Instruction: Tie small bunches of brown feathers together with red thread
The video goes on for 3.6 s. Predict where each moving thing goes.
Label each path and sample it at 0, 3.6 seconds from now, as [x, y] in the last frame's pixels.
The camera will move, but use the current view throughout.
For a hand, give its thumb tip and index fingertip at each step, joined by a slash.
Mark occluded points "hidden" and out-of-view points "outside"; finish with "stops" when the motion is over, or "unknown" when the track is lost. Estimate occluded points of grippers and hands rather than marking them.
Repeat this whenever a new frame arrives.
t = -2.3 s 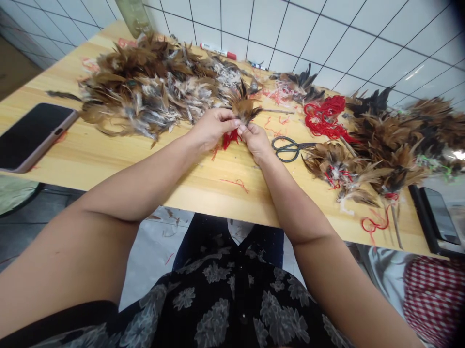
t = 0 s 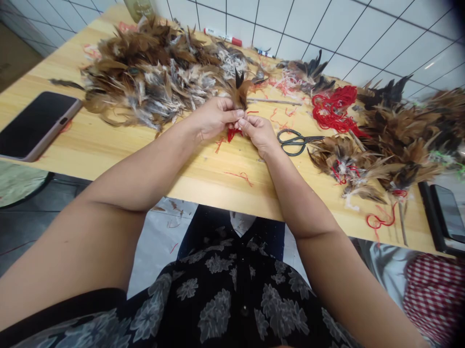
small bunch of brown feathers: [239, 95] [253, 94]
left hand: [252, 113]/[234, 118] [238, 107]/[226, 105]
right hand: [219, 108]/[238, 128] [239, 104]/[245, 121]

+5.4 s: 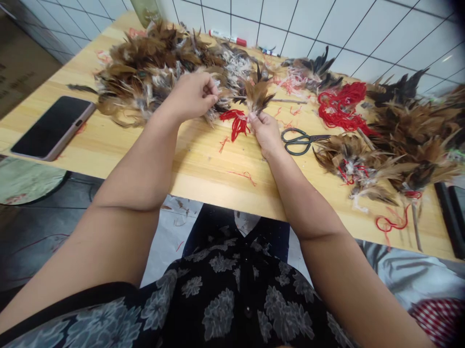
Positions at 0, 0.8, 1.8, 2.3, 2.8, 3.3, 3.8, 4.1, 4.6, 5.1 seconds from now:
small bunch of brown feathers: [256, 96] [258, 95] [266, 95] [253, 103] [252, 104] [254, 106] [256, 101] [254, 100] [249, 106] [252, 102]
left hand: [218, 102]/[213, 98] [247, 99]/[226, 95] [252, 103]/[230, 100] [249, 111]/[234, 104] [256, 110]/[236, 106] [258, 110]/[237, 106] [247, 127]/[238, 112] [247, 118]/[235, 112] [248, 128]/[237, 117] [253, 128]/[236, 117]

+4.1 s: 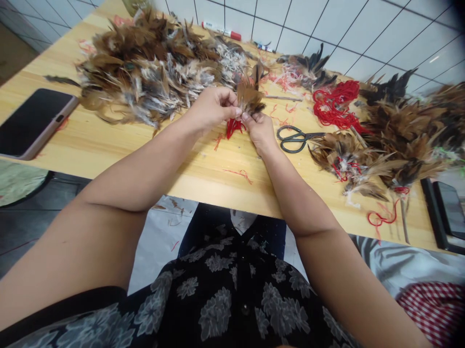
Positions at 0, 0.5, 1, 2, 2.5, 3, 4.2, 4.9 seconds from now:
small bunch of brown feathers: [249, 97] [245, 102] [247, 99] [236, 92] [235, 94] [238, 90] [293, 101] [291, 104]
left hand: [242, 115]/[230, 109] [243, 125]/[232, 114] [249, 125]/[232, 114] [247, 123]/[240, 112] [245, 125]/[237, 108] [247, 124]/[241, 110] [267, 139]/[260, 138] [265, 131]/[258, 133]
right hand: [232, 107]/[236, 119] [223, 115]/[236, 126] [220, 114]/[240, 126] [220, 110]/[236, 124] [218, 118]/[234, 125] [225, 109]/[237, 125] [268, 107]/[257, 125] [266, 104]/[259, 122]

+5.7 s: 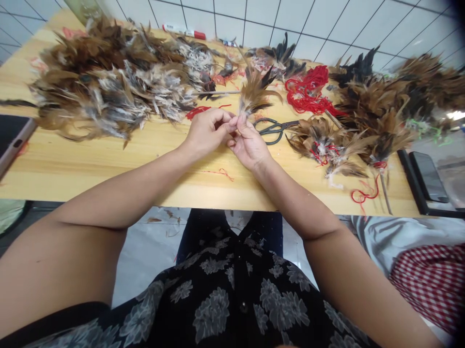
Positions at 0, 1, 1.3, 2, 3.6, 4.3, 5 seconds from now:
small bunch of brown feathers: [253, 94] [268, 80] [258, 88] [256, 98] hidden [243, 102] [258, 93]
short piece of red thread: [224, 106] [226, 106] [237, 113] [246, 120] [258, 125] [247, 120] [251, 122]
left hand: [244, 119]/[229, 130] [217, 110]/[217, 109] [236, 113]/[231, 112] [236, 123]/[240, 119] [248, 127]/[247, 131] [247, 120]/[233, 117] [254, 121]/[240, 122]
right hand: [228, 99]/[228, 124] [250, 91]/[253, 116] [243, 102]/[249, 121] [244, 110]/[251, 123] unknown

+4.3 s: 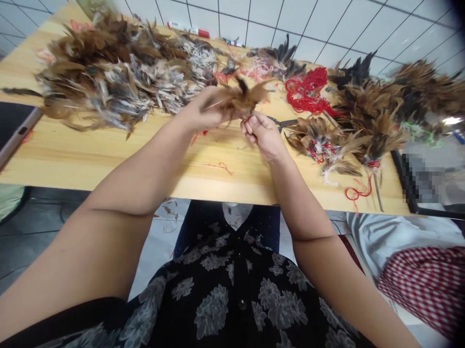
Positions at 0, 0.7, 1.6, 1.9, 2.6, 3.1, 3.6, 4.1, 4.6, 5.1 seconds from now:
small bunch of brown feathers: [244, 99] [259, 91] [256, 91] [254, 93] [255, 92] [254, 94] [254, 96] [257, 100] [259, 104] [259, 105]
left hand: [248, 116]/[234, 114] [254, 117]/[240, 118] [252, 119]/[248, 117] [249, 124]/[246, 118] [252, 109]/[245, 107] [258, 117]/[247, 113] [249, 118]/[247, 114] [247, 113]/[242, 113] [245, 113]/[244, 113] [248, 116]/[245, 115]
right hand: [236, 109]/[246, 127] [239, 118]/[252, 120] [238, 110]/[252, 127] [240, 118]/[253, 127] [246, 111]/[253, 125] [247, 110]/[254, 126] [243, 114]/[250, 127] [242, 113]/[247, 128] stops

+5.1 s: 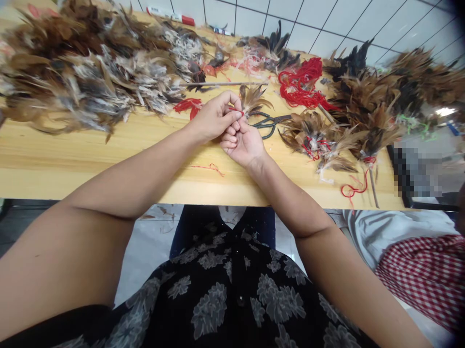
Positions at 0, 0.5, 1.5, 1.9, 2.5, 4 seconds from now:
small bunch of brown feathers: [251, 101] [235, 88] [247, 100] [246, 103] [245, 107] [241, 114]
left hand: [239, 112]/[236, 111] [243, 99]/[226, 102] [237, 124]/[234, 116] [237, 124]/[234, 118] [240, 105]/[220, 105] [232, 109]/[220, 107]

